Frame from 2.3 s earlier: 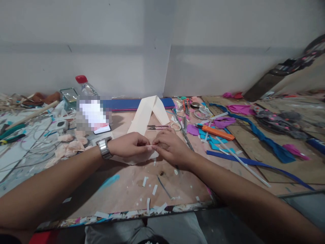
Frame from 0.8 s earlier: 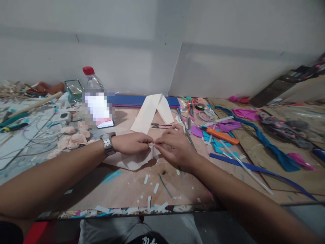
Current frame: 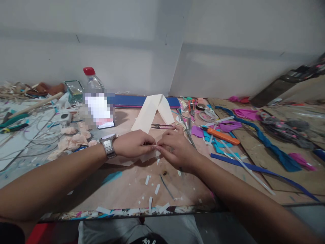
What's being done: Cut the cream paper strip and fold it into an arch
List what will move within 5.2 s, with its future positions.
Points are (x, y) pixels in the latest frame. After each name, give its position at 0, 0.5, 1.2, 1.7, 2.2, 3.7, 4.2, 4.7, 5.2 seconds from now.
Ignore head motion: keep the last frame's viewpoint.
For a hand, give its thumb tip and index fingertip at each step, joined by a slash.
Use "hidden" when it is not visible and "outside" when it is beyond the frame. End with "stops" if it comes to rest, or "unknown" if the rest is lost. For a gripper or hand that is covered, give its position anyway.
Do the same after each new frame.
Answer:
cream crepe paper strip with a twisted end: (133, 160) (133, 160) (131, 159) (133, 158) (147, 154) (148, 155) (149, 154) (148, 156) (138, 159)
left hand: (157, 147)/(150, 152) (154, 148)/(148, 152) (156, 141)/(151, 149) (156, 144)/(150, 149) (157, 143)/(154, 148) (158, 144)/(153, 149) (160, 145)/(155, 149) (160, 146)/(153, 152) (159, 149)/(149, 154)
right hand: (157, 147)/(157, 150) (157, 145)/(155, 147) (158, 144)/(155, 145) (158, 144)/(156, 146) (160, 143)/(159, 145) (161, 142)/(159, 143) (161, 143)/(161, 145) (163, 145)/(162, 147) (160, 145)/(161, 148)

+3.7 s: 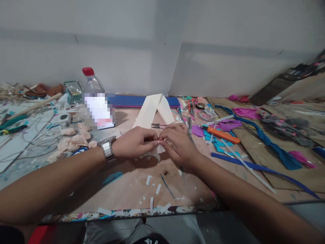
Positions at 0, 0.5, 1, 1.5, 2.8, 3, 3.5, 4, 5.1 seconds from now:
cream crepe paper strip with a twisted end: (148, 155) (150, 154) (148, 156) (138, 160) (142, 166) (132, 170) (122, 167) (123, 167) (117, 169)
left hand: (159, 144)/(154, 148) (161, 145)/(155, 149) (160, 146)/(153, 151) (159, 148)/(150, 154) (149, 153)/(152, 150) (143, 154)/(149, 155) (142, 155)/(155, 151) (145, 150)/(150, 149) (157, 150)/(148, 154)
right hand: (161, 141)/(160, 142) (162, 143)/(161, 144) (163, 145)/(163, 147) (160, 145)/(161, 148) (174, 129)/(175, 131) (173, 131)/(174, 133) (174, 130)/(175, 132) (169, 135)/(169, 136) (157, 147)/(158, 149)

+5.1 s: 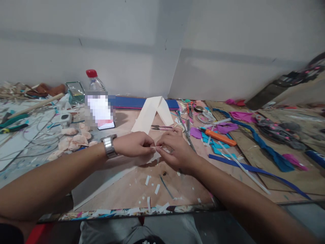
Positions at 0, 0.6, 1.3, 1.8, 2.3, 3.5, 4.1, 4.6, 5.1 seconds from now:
left hand: (157, 151)/(147, 154) (155, 150)/(150, 154) (158, 145)/(148, 152) (157, 145)/(149, 151) (158, 145)/(154, 149) (159, 145)/(152, 151) (159, 148)/(148, 154) (156, 145)/(150, 152) (157, 145)/(152, 151)

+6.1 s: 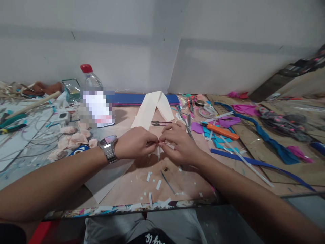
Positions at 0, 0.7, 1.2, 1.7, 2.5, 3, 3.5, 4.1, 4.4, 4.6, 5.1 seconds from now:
cream crepe paper strip with a twisted end: (116, 169) (117, 168) (116, 166) (114, 169) (121, 166) (121, 164) (121, 168) (121, 162) stops
left hand: (158, 144)/(154, 149) (157, 148)/(151, 150) (156, 145)/(151, 149) (160, 147)/(153, 151) (157, 149)/(147, 152) (157, 147)/(148, 152) (148, 149)/(148, 153) (154, 146)/(146, 149) (154, 144)/(148, 149) (156, 143)/(150, 148) (156, 142)/(150, 148)

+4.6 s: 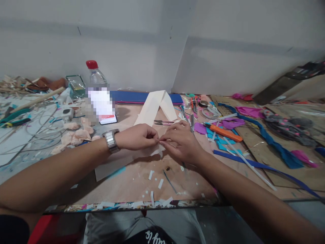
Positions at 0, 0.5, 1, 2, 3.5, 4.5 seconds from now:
left hand: (159, 142)/(153, 147) (160, 141)/(154, 146) (164, 141)/(158, 145) (162, 143)/(155, 147) (154, 154)/(160, 158) (162, 148)/(159, 154)

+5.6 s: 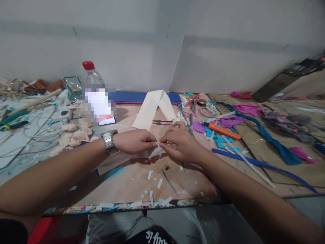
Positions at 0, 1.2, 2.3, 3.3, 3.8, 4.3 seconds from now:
cream crepe paper strip with a twisted end: (127, 158) (130, 163) (127, 161) (129, 160) (143, 163) (165, 151)
left hand: (161, 146)/(152, 154) (152, 152)/(153, 154) (162, 146)/(155, 150) (160, 151)/(157, 159) (157, 160)/(153, 165) (160, 163)/(152, 176)
right hand: (160, 144)/(162, 147) (162, 145)/(162, 145) (162, 144)/(160, 145) (162, 144)/(163, 145) (174, 136)/(176, 138) (189, 120)/(190, 122)

